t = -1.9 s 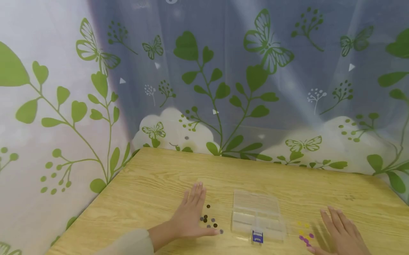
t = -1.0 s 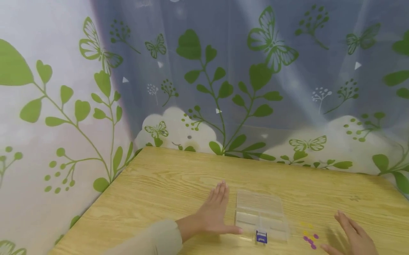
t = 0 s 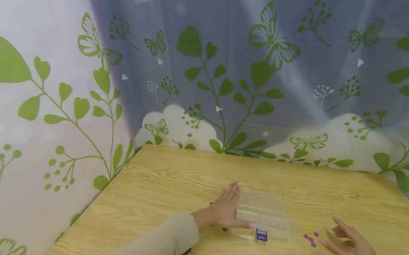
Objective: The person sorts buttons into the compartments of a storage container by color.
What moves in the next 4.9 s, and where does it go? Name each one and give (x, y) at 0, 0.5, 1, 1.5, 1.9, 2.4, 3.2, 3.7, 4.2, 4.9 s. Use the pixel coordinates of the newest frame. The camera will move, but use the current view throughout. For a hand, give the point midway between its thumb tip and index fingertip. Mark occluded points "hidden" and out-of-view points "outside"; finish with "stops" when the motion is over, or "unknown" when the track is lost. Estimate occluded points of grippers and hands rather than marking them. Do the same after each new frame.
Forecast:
purple button: (313, 244) (313, 244) (313, 244) (313, 244) (313, 244) (313, 244) (313, 242) (315, 242) (316, 235) (307, 227)
right hand: (322, 222) (317, 229) (312, 232) (308, 236) (307, 237) (307, 238) (308, 238) (308, 234) (310, 228) (302, 221)

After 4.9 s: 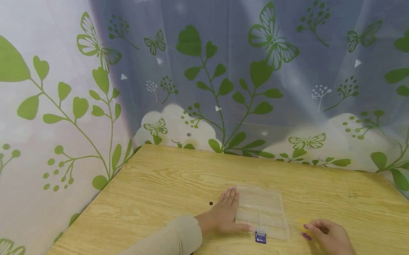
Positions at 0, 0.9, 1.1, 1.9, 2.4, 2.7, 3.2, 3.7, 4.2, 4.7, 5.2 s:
purple button: (305, 226) (289, 217) (287, 215) (272, 207) (260, 205) (256, 206) (254, 209) (254, 210) stops
right hand: (301, 220) (286, 212) (285, 210) (270, 203) (259, 201) (256, 202) (254, 205) (252, 206) (254, 205) (257, 201) (266, 202)

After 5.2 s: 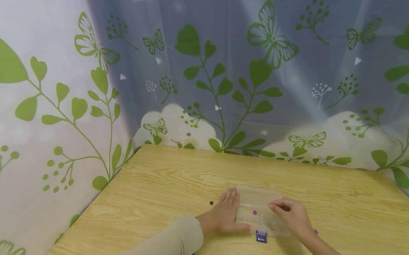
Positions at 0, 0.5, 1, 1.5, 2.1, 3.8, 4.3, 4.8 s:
right hand: (266, 201) (277, 204) (287, 209) (298, 216) (303, 225) (303, 231) stops

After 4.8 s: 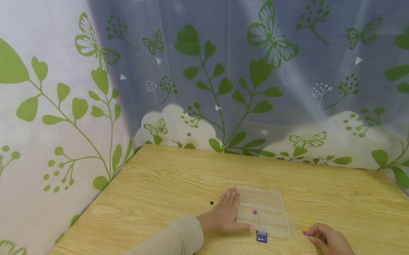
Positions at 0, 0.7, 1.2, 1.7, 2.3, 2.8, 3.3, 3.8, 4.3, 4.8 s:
purple button: (309, 235) (309, 234) (309, 230) (302, 225) (293, 218) (283, 214) (273, 209) (262, 207) (255, 208) (250, 210)
right hand: (303, 231) (305, 227) (304, 224) (297, 220) (288, 215) (280, 211) (271, 206) (261, 205) (254, 204) (249, 206)

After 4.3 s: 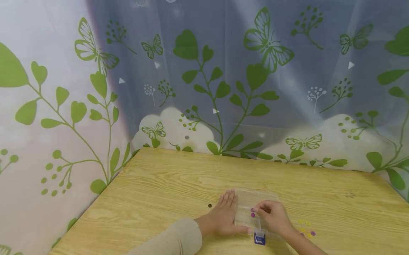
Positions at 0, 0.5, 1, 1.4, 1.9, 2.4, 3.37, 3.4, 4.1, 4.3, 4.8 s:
purple button: (252, 210) (248, 212) (247, 215) stops
right hand: (252, 206) (247, 208) (246, 209) (248, 205) (253, 204) (259, 204) (276, 206) (277, 207) (291, 212) (294, 215) (295, 224)

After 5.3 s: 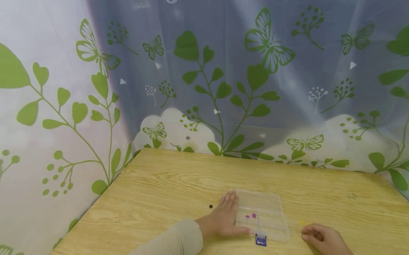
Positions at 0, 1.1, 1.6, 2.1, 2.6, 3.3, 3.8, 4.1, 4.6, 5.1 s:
purple button: (303, 236) (303, 235) (302, 234) (302, 232) (299, 228) (292, 222) (286, 218) (282, 217) (275, 214) (271, 213)
right hand: (296, 229) (297, 229) (297, 227) (297, 226) (294, 222) (288, 218) (282, 215) (278, 214) (272, 211) (268, 210)

